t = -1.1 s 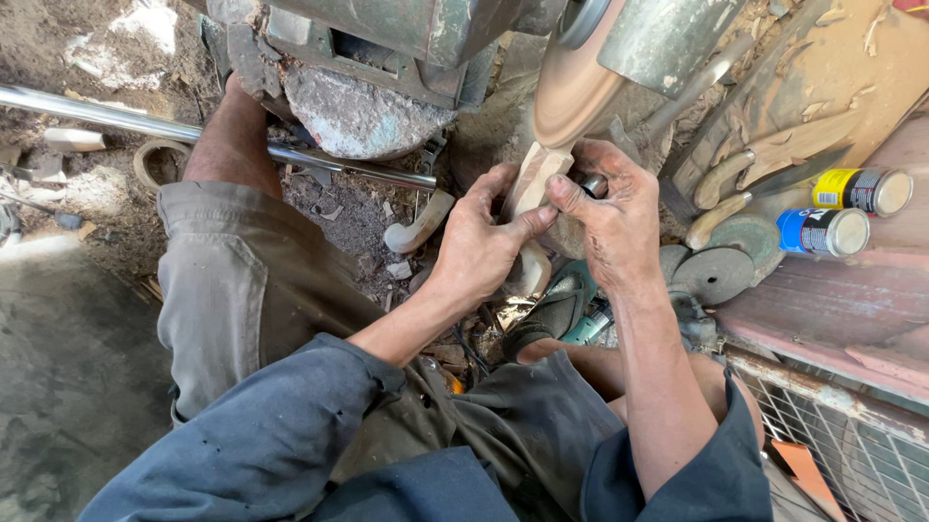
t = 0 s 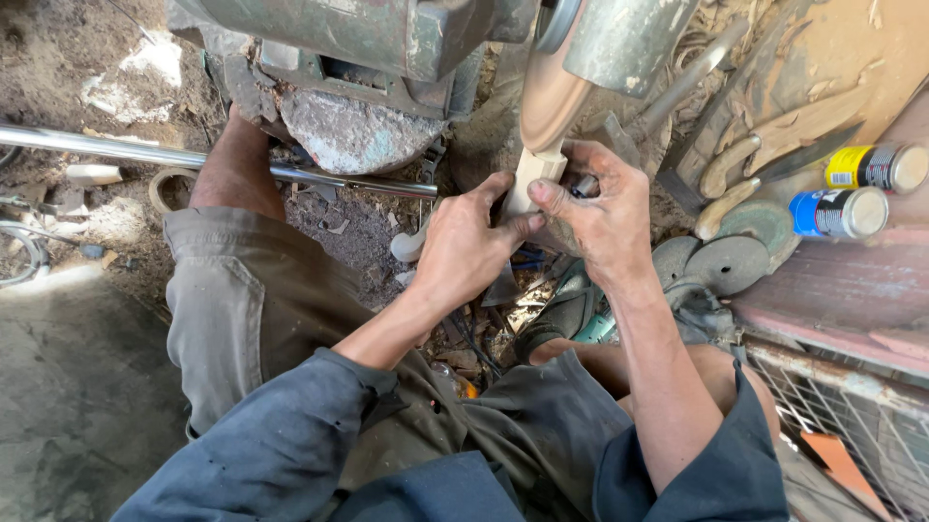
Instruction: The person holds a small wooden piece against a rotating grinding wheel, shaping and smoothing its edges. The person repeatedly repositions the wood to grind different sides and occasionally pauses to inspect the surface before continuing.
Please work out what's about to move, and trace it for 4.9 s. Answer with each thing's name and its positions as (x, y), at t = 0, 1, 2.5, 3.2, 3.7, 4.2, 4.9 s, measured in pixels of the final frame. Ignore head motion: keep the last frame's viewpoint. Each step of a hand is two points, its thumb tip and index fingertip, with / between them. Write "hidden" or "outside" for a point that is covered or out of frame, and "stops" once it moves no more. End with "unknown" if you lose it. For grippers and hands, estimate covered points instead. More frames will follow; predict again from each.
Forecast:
pale carved wooden handle: (525, 203) (528, 203) (529, 216) (538, 222) (551, 214) (521, 220) (520, 197)
small shiny metal ferrule ring: (585, 186) (584, 187) (587, 185) (597, 202) (604, 215) (588, 197) (578, 188)
left hand: (541, 222)/(510, 177) (544, 228)/(525, 184) (550, 222)/(536, 176) (546, 221)/(561, 192) (542, 245)/(554, 195) (527, 202)/(539, 180) (534, 212)/(518, 175)
right hand: (536, 191)/(546, 151) (541, 192)/(548, 149) (543, 177)/(564, 164) (584, 189)/(571, 163) (566, 240)/(578, 186) (561, 196)/(551, 155) (540, 189)/(541, 149)

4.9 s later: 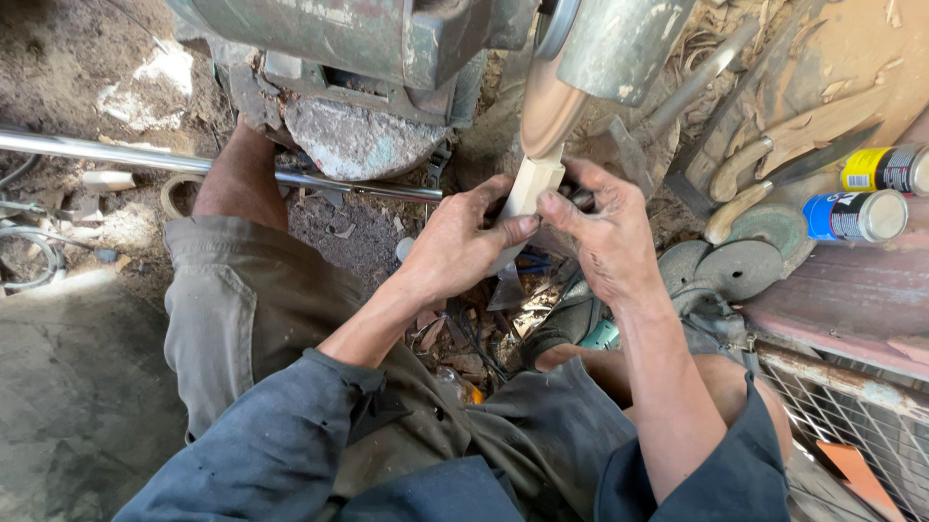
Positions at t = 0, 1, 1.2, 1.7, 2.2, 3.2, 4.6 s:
pale carved wooden handle: (523, 207) (540, 221) (540, 220) (539, 222) (542, 217) (539, 216) (600, 149)
left hand: (537, 223)/(522, 185) (552, 261)/(534, 215) (552, 260)/(533, 211) (554, 263)/(532, 213) (560, 259)/(539, 211) (553, 258)/(528, 210) (622, 144)/(623, 143)
right hand: (542, 200)/(543, 160) (578, 226)/(608, 192) (579, 226)/(612, 195) (575, 227)/(607, 197) (582, 228)/(618, 192) (589, 220)/(608, 183) (642, 174)/(626, 128)

